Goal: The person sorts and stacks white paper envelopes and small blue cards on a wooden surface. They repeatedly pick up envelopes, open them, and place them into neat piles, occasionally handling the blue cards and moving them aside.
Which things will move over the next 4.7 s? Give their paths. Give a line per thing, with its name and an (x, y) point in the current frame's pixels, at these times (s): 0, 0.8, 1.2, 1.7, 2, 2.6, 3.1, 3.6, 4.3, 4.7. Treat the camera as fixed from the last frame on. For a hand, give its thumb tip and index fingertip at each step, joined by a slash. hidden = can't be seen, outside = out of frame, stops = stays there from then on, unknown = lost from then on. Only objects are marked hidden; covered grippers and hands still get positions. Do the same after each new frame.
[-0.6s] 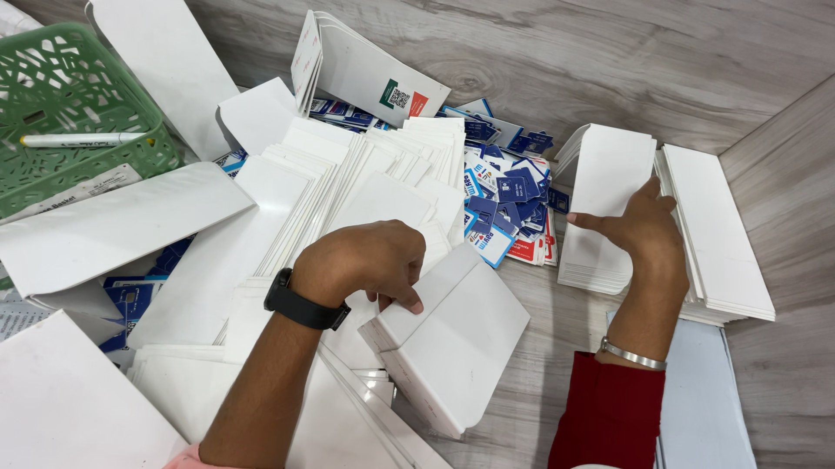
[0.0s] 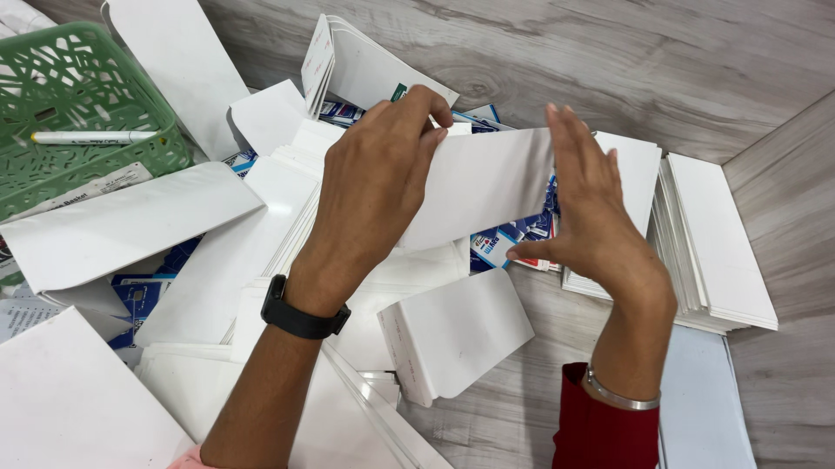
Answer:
folded white envelope: (472, 185) (700, 132) (621, 194) (619, 196) (619, 196) (619, 196) (619, 196) (619, 196) hidden hidden
bunch of folded white envelopes: (459, 334) (459, 334) (459, 334) (459, 334) (459, 334) (471, 285) (488, 213) (701, 137) (621, 204) (621, 204)
bundle of flat white envelopes: hidden hidden hidden hidden hidden (382, 324) (382, 324) (382, 324) (382, 324) (361, 333)
left hand: (440, 131)/(437, 123) (450, 220)/(443, 181) (438, 249)/(420, 231) (433, 266)/(410, 254) (424, 308)/(404, 283) (443, 235)/(457, 220) (438, 144)/(451, 131) (442, 144)/(439, 97) (444, 167)/(439, 113) (439, 157)/(431, 93)
right hand: (508, 264)/(552, 111) (608, 170)/(742, 169) (568, 223)/(656, 211) (577, 194)/(663, 159) (582, 191)/(663, 168) (554, 247)/(588, 166) (504, 294)/(507, 142) (617, 161)/(747, 130) (516, 260)/(560, 170) (413, 373)/(383, 263)

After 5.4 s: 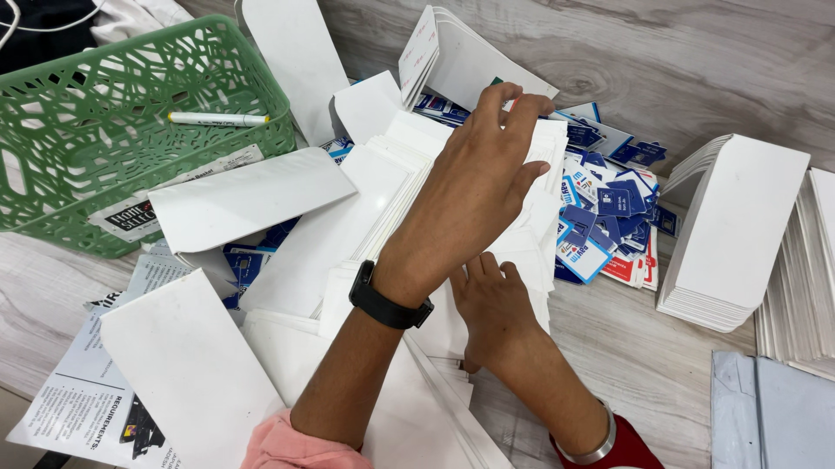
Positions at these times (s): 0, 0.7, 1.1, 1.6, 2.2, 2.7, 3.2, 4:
bundle of flat white envelopes: (441, 317) (474, 289) (472, 285) (506, 244) (549, 211) (547, 217) (557, 219) (602, 156)
left hand: (545, 165)/(544, 104) (516, 202)/(512, 148) (498, 213)/(493, 161) (453, 242)/(443, 221) (456, 181)/(469, 179) (438, 200)/(420, 178) (463, 200)/(457, 199) (500, 78)/(479, 103)
right hand: (477, 368)/(463, 272) (529, 328)/(502, 243) (524, 323)/(499, 222) (568, 286)/(563, 204) (604, 235)/(606, 210) (613, 256)/(633, 244) (612, 245)/(625, 242) (561, 283)/(649, 133)

